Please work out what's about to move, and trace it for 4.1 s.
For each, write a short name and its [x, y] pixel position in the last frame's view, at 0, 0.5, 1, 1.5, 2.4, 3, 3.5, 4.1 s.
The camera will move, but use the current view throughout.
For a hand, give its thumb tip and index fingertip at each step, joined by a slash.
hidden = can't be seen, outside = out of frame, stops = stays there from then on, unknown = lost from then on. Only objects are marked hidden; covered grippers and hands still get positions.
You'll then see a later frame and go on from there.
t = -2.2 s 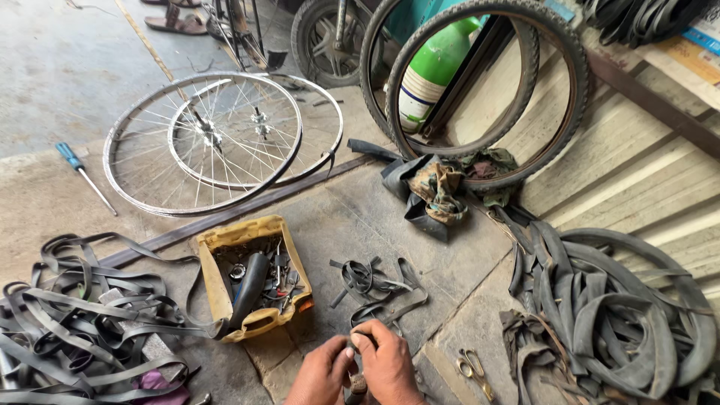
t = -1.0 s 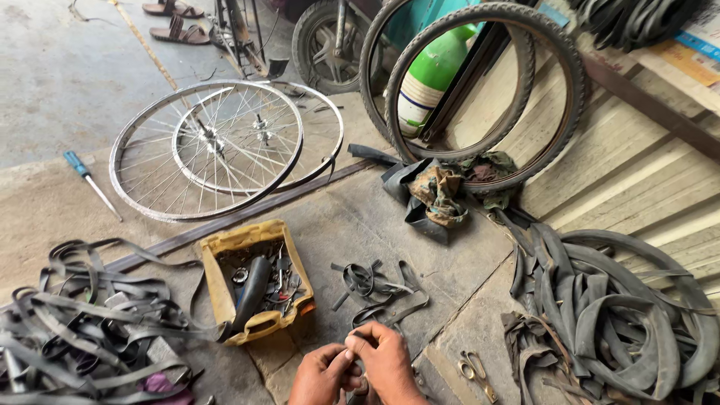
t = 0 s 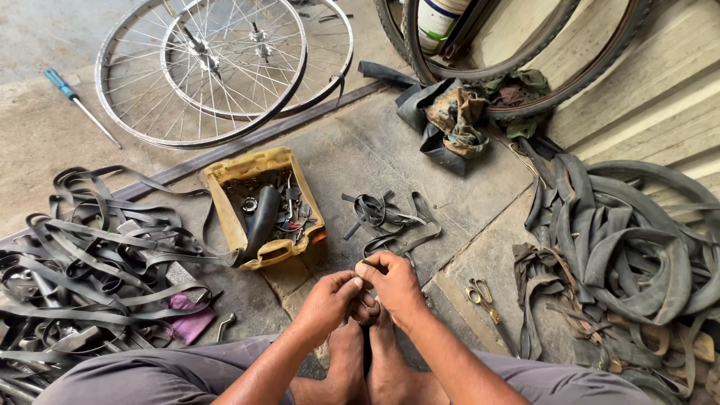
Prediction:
long black rubber strip: [362, 273] [361, 270] [359, 279] [362, 269] [338, 281] [359, 286] [356, 283] [342, 273]
left hand: [359, 281]/[371, 288] [356, 279]/[367, 291] [356, 280]/[369, 290] [360, 280]/[368, 291] [332, 253]/[359, 273] [358, 290]/[366, 304] [357, 289]/[360, 302] [342, 281]/[347, 290]
right hand: [360, 268]/[362, 270] [378, 249]/[359, 263] [360, 267]/[358, 268] [370, 247]/[372, 251] [330, 299]/[333, 294] [361, 270]/[363, 276] [359, 273]/[360, 277] [370, 308]/[375, 297]

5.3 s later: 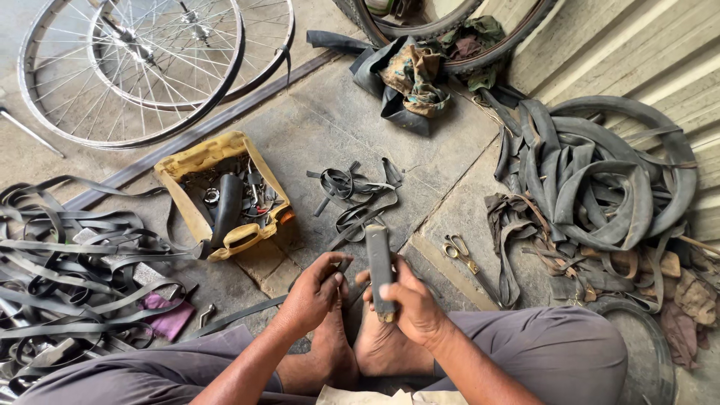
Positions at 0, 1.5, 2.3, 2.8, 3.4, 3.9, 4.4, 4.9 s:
long black rubber strip: [343, 267] [350, 272] [359, 284] [358, 282] [348, 285] [356, 285] [363, 290] [367, 285]
sandpaper-wrapped wooden block: [380, 270] [376, 280] [394, 236] [386, 256] [369, 317] [373, 275] [382, 258] [392, 244]
left hand: [337, 278]/[348, 266] [345, 284]/[350, 276] [363, 297]/[369, 284] [355, 295]/[363, 282] [355, 295]/[362, 280] [361, 294]/[365, 284] [367, 298]/[367, 296] [366, 294]/[369, 290]
right hand: [388, 290]/[376, 257] [376, 256]/[394, 225] [393, 220]/[412, 196] [390, 231]/[410, 204] [367, 292]/[379, 253] [369, 252]/[383, 222] [381, 235]/[397, 210] [390, 228]/[408, 204]

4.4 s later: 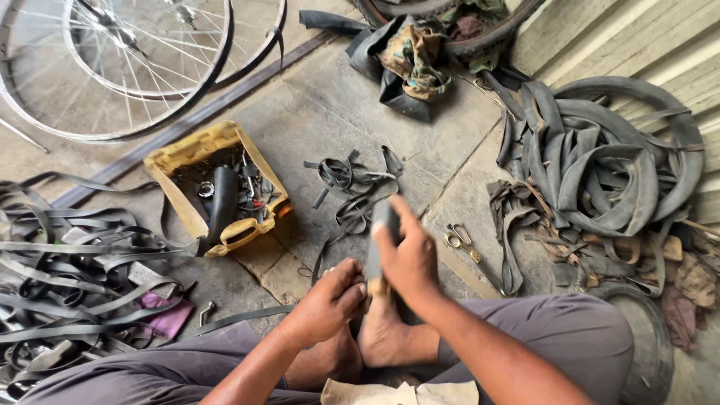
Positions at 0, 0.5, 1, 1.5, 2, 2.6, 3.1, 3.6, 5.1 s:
long black rubber strip: [362, 279] [367, 274] [365, 272] [330, 254] [317, 249] [341, 253] [343, 263] [323, 259] [358, 274]
sandpaper-wrapped wooden block: [381, 247] [391, 232] [396, 235] [397, 231] [351, 274] [370, 256] [365, 259] [372, 261] [395, 240]
left hand: [367, 288]/[367, 285] [366, 284]/[368, 279] [360, 282]/[366, 271] [329, 267]/[335, 250] [316, 256]/[323, 247] [335, 267]/[342, 261] [345, 267]/[344, 272] [333, 262]/[335, 259] [357, 285]/[362, 276]
right hand: [379, 223]/[395, 197] [388, 216]/[406, 192] [396, 210]/[417, 184] [401, 213]/[407, 191] [355, 283]/[356, 255] [354, 252]/[363, 227] [350, 259]/[357, 228] [364, 257]/[373, 215] [392, 222]/[413, 193]

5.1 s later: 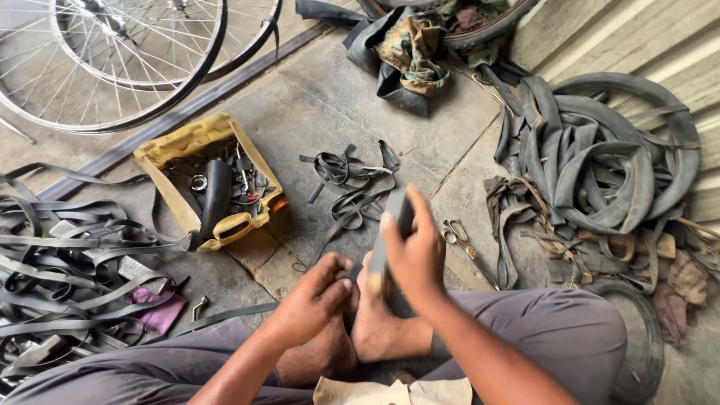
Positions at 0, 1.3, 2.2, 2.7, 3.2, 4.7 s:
long black rubber strip: [351, 273] [353, 279] [350, 272] [341, 276] [344, 283] [308, 262]
sandpaper-wrapped wooden block: [388, 240] [387, 253] [376, 287] [366, 325] [369, 319] [344, 295]
left hand: [350, 284]/[354, 276] [350, 292]/[359, 277] [347, 283]/[351, 277] [346, 286]/[352, 279] [350, 294]/[357, 286] [306, 267]/[307, 266]
right hand: [385, 221]/[407, 193] [387, 231]/[405, 204] [376, 261]/[391, 222] [361, 289]/[377, 246] [364, 283]/[380, 243] [344, 278]/[348, 269]

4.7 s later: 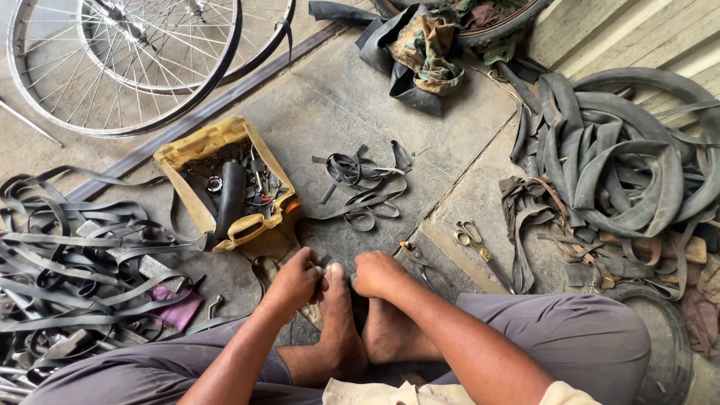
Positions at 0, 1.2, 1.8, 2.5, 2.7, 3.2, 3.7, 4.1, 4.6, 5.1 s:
long black rubber strip: [322, 262] [330, 259] [339, 270] [334, 256] [327, 249] [335, 247] [325, 242] [319, 234] [319, 232] [327, 238]
sandpaper-wrapped wooden block: [358, 295] [354, 279] stops
small glue tube: [413, 251] [413, 251] [413, 251] [406, 244] [376, 243] [344, 263] [337, 254] [331, 248] [331, 246] [336, 251]
metal pliers: [431, 276] [431, 276] [431, 276] [431, 276] [431, 276] [431, 276] [421, 258] [398, 233] [366, 266] [368, 268]
small orange cap: [404, 244] [404, 244] [404, 244] hidden hidden hidden [345, 252] [341, 247] [341, 243] [347, 245]
left hand: [319, 267]/[321, 266] [338, 263]/[340, 257] [344, 276]/[348, 283] [331, 262]/[335, 269] [328, 255]/[331, 263] [334, 257]/[335, 266] [325, 249]/[327, 253] [321, 246]/[323, 251] [320, 244]/[324, 246] [327, 246]/[331, 250]
right hand: [357, 278]/[362, 269] [395, 218]/[400, 198] [346, 268]/[351, 268] [400, 249]/[401, 241] [373, 249]/[369, 238] [350, 269]/[340, 239] [422, 273]/[429, 259] [396, 243]/[404, 244] [377, 283]/[367, 250] [373, 277]/[377, 267]

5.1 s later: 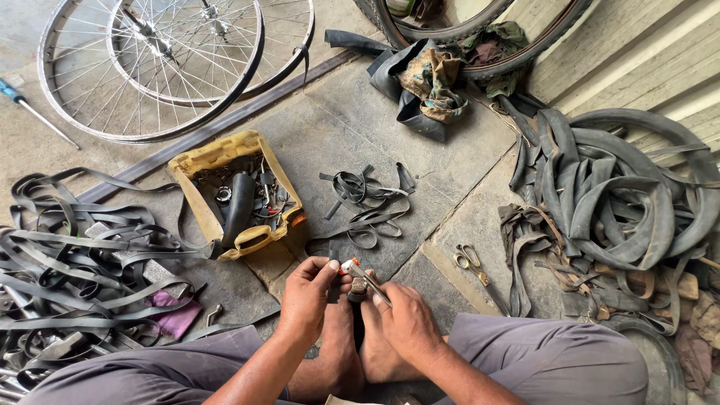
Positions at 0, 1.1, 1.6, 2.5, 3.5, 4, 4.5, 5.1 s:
long black rubber strip: [334, 254] [341, 291] [346, 292] [353, 289] stops
small glue tube: [345, 268] [352, 285] [353, 286] [353, 288] [349, 294] stops
metal pliers: [372, 286] [386, 291] [387, 292] [405, 266] [441, 304] stops
small orange cap: [354, 262] [358, 278] [360, 281] [378, 257] [427, 264] stops
left hand: [334, 262]/[338, 266] [351, 289]/[356, 297] [350, 294]/[356, 300] [353, 292]/[354, 300] [352, 294]/[352, 306] [351, 294]/[350, 305] stops
right hand: [377, 296]/[381, 286] [397, 292]/[402, 287] [401, 292]/[404, 287] [421, 265]/[421, 260] [378, 305]/[358, 284] [375, 302]/[362, 281] [374, 304]/[362, 283] [382, 298]/[365, 281]

